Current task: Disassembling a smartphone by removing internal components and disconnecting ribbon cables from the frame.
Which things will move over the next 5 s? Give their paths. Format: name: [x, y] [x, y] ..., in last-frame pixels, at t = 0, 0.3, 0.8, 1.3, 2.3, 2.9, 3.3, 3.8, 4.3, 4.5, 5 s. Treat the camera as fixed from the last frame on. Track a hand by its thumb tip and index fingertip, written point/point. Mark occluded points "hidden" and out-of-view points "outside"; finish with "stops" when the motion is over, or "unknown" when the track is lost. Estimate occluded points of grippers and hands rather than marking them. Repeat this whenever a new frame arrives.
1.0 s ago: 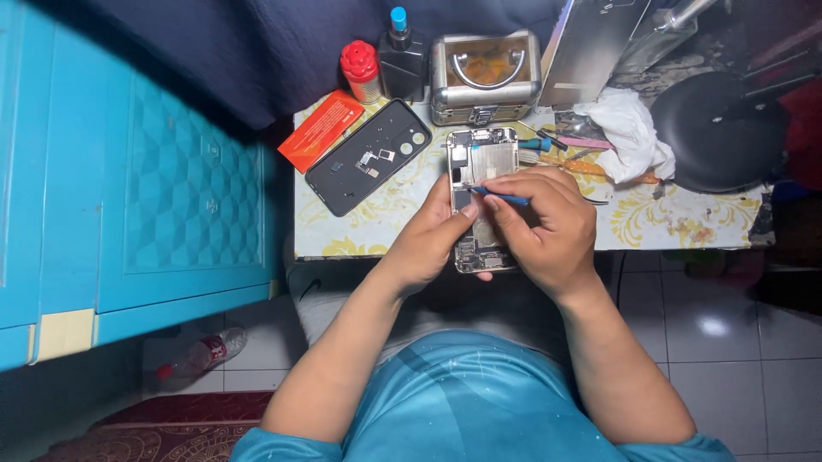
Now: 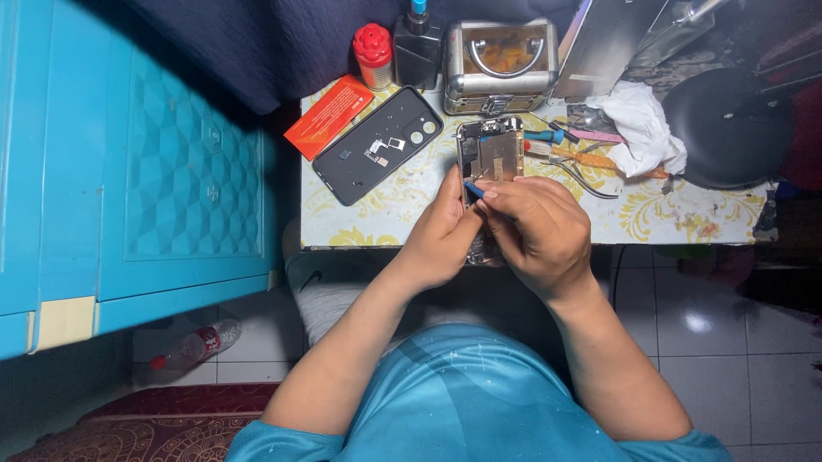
opened smartphone frame: [492, 190] [492, 190] [491, 190] [485, 189] [486, 169] [494, 178] [495, 176] [492, 183] stops
blue plastic pry tool: [483, 195] [477, 197] [479, 198] [566, 203] hidden hidden hidden hidden hidden hidden hidden
left hand: [480, 200]/[483, 142] [479, 201]/[473, 140] [480, 200]/[477, 137] [451, 180]/[467, 154] [444, 159]/[470, 127] [445, 169]/[457, 137] [456, 175]/[465, 146] [470, 166]/[483, 144] [468, 158]/[481, 164] [472, 163]/[494, 151] [470, 184]/[490, 153]
right hand: [482, 204]/[485, 198] [479, 208]/[479, 209] [481, 209]/[481, 211] [547, 187]/[558, 199] [464, 208]/[481, 183] [473, 196]/[488, 188] [479, 196]/[488, 190] [474, 200]/[483, 194] [474, 202]/[485, 199] [471, 199]/[486, 209] [468, 203]/[484, 207]

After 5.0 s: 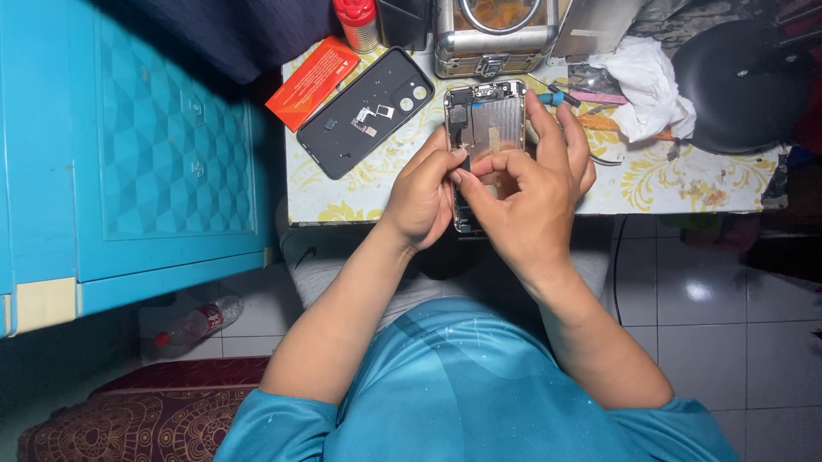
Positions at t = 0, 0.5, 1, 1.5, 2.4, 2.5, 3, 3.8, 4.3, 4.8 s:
opened smartphone frame: [487, 155] [486, 159] [492, 155] [484, 156] [424, 129] [423, 128] [416, 128] [411, 127] stops
blue plastic pry tool: hidden hidden hidden [557, 155] [548, 130] [561, 123] [502, 180] [496, 186] [495, 188] [486, 194]
left hand: [462, 153]/[483, 118] [462, 138]/[479, 118] [466, 153]/[488, 107] [461, 132]/[478, 102] [387, 118]/[439, 81] [383, 116]/[441, 82] [375, 116]/[435, 83] [374, 119]/[434, 85] [370, 118]/[432, 82] [370, 127]/[431, 86]
right hand: [460, 173]/[477, 176] [458, 178]/[473, 176] [477, 164]/[484, 163] [529, 151]/[527, 145] [556, 144]/[559, 137] [553, 147]/[567, 116] [498, 180]/[506, 174] [490, 181]/[502, 189] [489, 183]/[501, 192] [478, 188]/[494, 201]

